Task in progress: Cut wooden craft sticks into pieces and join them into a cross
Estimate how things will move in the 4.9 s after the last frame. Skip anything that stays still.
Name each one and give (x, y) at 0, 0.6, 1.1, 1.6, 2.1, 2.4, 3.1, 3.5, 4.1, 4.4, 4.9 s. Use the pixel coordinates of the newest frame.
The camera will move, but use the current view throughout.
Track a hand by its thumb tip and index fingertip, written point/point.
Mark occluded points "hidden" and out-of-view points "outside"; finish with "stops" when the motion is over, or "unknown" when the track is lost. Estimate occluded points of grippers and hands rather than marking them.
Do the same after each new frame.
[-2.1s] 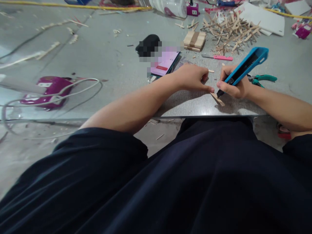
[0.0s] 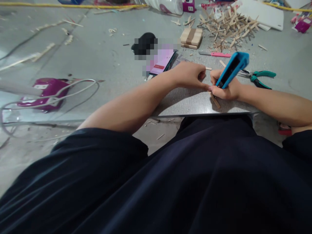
blue utility knife: (232, 70) (228, 63) (236, 78) (234, 73) (237, 72) (235, 72) (234, 72) (234, 72) (233, 72) (233, 68) (224, 62)
short wooden craft stick piece: (214, 99) (215, 100) (212, 93) (209, 91) stops
left hand: (208, 89)/(201, 82) (208, 88)/(201, 82) (205, 89)/(200, 81) (202, 95)/(201, 82) (204, 95)/(201, 83) stops
right hand: (205, 95)/(217, 87) (202, 85)/(216, 80) (206, 91)/(216, 87) (208, 86)/(212, 84) (206, 84)/(217, 81) (206, 84)/(215, 82) (203, 85)/(216, 81) (204, 84)/(215, 81) (204, 83)/(215, 80) (205, 81)/(215, 79) (201, 82)/(212, 77)

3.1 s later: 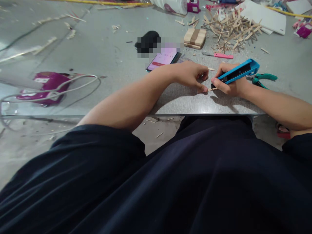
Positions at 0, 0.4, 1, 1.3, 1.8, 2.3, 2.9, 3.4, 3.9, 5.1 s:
blue utility knife: (236, 73) (236, 74) (236, 74) (235, 70) (227, 64) (236, 66) (235, 73) (234, 75) (235, 77) (242, 75)
left hand: (205, 93)/(204, 83) (205, 93)/(203, 83) (206, 93)/(204, 83) (206, 93)/(203, 83) (206, 93)/(203, 83) (206, 93)/(203, 83) (206, 97)/(215, 78) (207, 96)/(212, 79) (205, 98)/(214, 80) (209, 104)/(217, 87)
right hand: (205, 86)/(218, 81) (206, 84)/(217, 82) (207, 83)/(217, 81) (207, 81)/(217, 80) (203, 82)/(214, 77) (206, 79)/(218, 77) (206, 88)/(213, 80) (213, 82)/(213, 79) (213, 85)/(215, 81) (216, 81)/(221, 83)

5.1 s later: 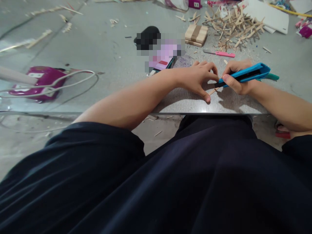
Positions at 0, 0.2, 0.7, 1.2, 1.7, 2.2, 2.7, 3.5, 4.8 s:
blue utility knife: (244, 75) (244, 75) (243, 77) (243, 75) (243, 75) (242, 75) (240, 78) (239, 82) (245, 89)
short wooden craft stick piece: (213, 92) (213, 92) (213, 92) (216, 80) (218, 79) (216, 79) (216, 87) (212, 92) (215, 89)
left hand: (210, 103)/(218, 86) (210, 103)/(218, 85) (210, 103)/(218, 84) (220, 87)/(216, 84) (225, 89)/(217, 84) (225, 89)/(215, 83) (219, 94)/(215, 83) (209, 102)/(216, 88) (212, 101)/(220, 83)
right hand: (218, 80)/(223, 82) (218, 80)/(223, 82) (218, 83)/(222, 84) (215, 82)/(222, 82) (215, 84)/(223, 81) (214, 85)/(224, 84) (211, 90)/(222, 82) (213, 91)/(220, 86) (222, 88)/(223, 83)

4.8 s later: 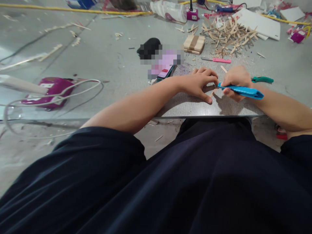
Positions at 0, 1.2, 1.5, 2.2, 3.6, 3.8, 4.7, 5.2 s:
blue utility knife: (241, 92) (240, 77) (240, 77) (240, 76) (237, 69) (236, 69) (236, 68) (239, 71)
right hand: (220, 92)/(220, 87) (219, 79)/(223, 82) (220, 79)/(224, 82) (220, 79)/(225, 82) (218, 68)/(224, 75) (218, 64)/(224, 74) (221, 61)/(225, 72) (219, 71)/(226, 78)

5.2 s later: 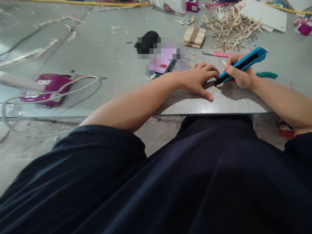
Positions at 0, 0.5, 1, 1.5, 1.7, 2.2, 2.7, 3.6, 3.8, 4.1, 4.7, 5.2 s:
blue utility knife: (241, 66) (243, 71) (244, 71) (242, 74) (242, 73) (244, 74) (240, 76) (239, 74) (239, 74) (239, 75) (239, 70) (242, 68)
short wooden craft stick piece: (214, 90) (217, 82) (219, 78) (216, 82) (216, 81) (219, 81) (214, 86) (210, 90) stops
left hand: (213, 101)/(218, 83) (220, 87)/(219, 82) (223, 84)/(218, 81) (217, 88)/(213, 84) (217, 88)/(211, 84) (216, 88)/(213, 84) (212, 93)/(215, 84) (208, 101)/(216, 83) stops
right hand: (220, 66)/(228, 73) (219, 76)/(228, 78) (218, 79)/(225, 80) (216, 82)/(223, 81) (217, 81)/(224, 81) (216, 82)/(226, 80) (216, 84)/(223, 80) (215, 81)/(222, 79) (216, 84)/(222, 80) (213, 84)/(221, 80) (217, 75)/(221, 78) (221, 70)/(225, 74)

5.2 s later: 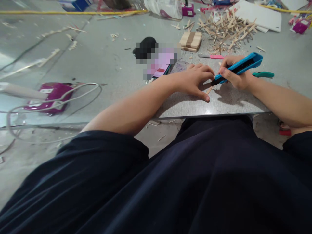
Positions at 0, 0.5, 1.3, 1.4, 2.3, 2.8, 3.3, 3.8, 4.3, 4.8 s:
blue utility knife: (238, 68) (236, 71) (235, 72) (235, 72) (237, 71) (235, 73) (235, 73) (233, 79) stops
short wooden craft stick piece: (210, 91) (208, 92) (208, 92) (208, 92) (209, 91) (208, 92) (208, 92) (210, 82) stops
left hand: (208, 101)/(213, 84) (207, 102)/(215, 82) (211, 102)/(215, 80) (210, 102)/(215, 81) (209, 102)/(214, 82) (210, 103)/(215, 81) (209, 103)/(215, 81) (212, 89)/(216, 83) (213, 89)/(215, 86) (209, 88)/(203, 86)
right hand: (217, 71)/(222, 75) (213, 79)/(220, 78) (210, 83)/(218, 79) (210, 82)/(218, 79) (213, 76)/(221, 78) (210, 80)/(218, 80) (209, 80)/(218, 81) (209, 90)/(216, 83) (209, 90)/(216, 83) (211, 87)/(217, 84)

